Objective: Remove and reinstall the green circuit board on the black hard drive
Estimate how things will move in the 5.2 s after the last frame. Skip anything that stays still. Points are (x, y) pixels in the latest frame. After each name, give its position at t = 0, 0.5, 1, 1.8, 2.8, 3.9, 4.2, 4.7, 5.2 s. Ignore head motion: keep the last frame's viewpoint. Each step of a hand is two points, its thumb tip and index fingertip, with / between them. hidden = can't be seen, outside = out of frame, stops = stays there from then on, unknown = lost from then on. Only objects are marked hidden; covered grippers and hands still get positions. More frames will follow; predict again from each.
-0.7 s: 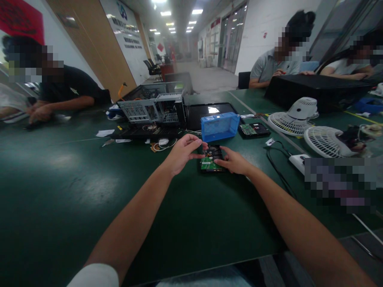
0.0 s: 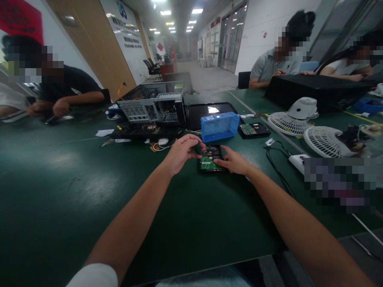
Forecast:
right hand: (215, 161)/(220, 147) (215, 161)/(217, 155) (216, 161)/(213, 150) stops

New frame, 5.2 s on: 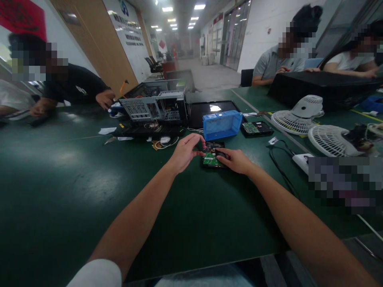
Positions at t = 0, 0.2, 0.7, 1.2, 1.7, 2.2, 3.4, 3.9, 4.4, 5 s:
dark-handled screwdriver: (199, 146) (198, 144) (198, 143) (198, 141) (196, 140) (195, 141) (196, 143) (195, 144) (199, 141) (262, 205)
left hand: (200, 136)/(204, 141) (199, 134)/(203, 140) (205, 140)/(205, 142) (206, 146)/(206, 137) (200, 143)/(202, 133) (204, 142)/(202, 138) (207, 144)/(202, 138) (203, 143)/(202, 138) (205, 145)/(204, 136) (260, 208)/(262, 200)

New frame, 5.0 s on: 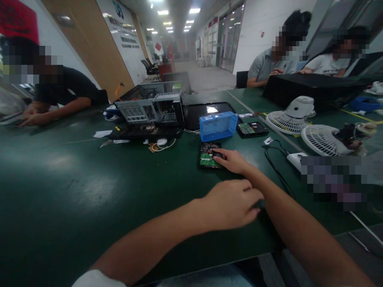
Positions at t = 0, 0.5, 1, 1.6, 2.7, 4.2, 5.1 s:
dark-handled screwdriver: (259, 204) (254, 210) (225, 173) (197, 138) stops
left hand: (258, 207)/(259, 199) (305, 250)/(298, 249) unknown

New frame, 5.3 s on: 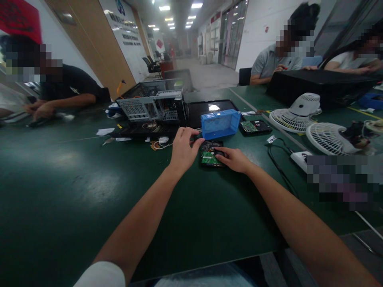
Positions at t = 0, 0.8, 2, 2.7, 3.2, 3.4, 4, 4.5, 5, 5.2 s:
left hand: (201, 139)/(200, 134) (206, 141)/(203, 134) (206, 139)/(204, 135) (204, 140)/(206, 132) (210, 144)/(210, 136) (206, 141)/(209, 135) (205, 141)/(209, 132) (206, 142)/(202, 134) (200, 140)/(207, 131) (201, 141)/(206, 131)

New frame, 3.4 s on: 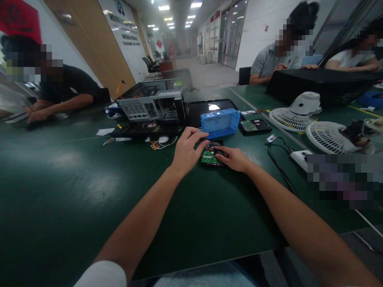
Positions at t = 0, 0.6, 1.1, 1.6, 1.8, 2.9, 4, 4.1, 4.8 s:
left hand: (206, 141)/(209, 135) (205, 141)/(209, 132) (206, 142)/(202, 134) (200, 140)/(207, 131) (201, 142)/(206, 131) (203, 142)/(206, 133) (199, 138)/(200, 132) (199, 138)/(201, 133) (204, 140)/(206, 134)

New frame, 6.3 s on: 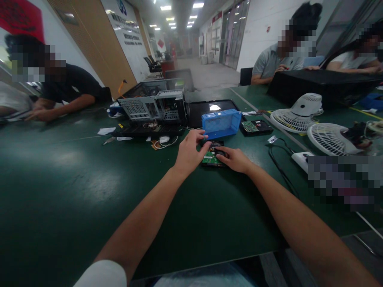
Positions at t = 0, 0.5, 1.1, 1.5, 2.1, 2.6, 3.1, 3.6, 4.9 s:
left hand: (208, 143)/(204, 138) (209, 142)/(204, 138) (207, 140)/(205, 136) (201, 137)/(207, 133) (209, 143)/(205, 137) (204, 140)/(205, 134) (201, 139)/(206, 132) (206, 141)/(205, 135) (206, 141)/(206, 133)

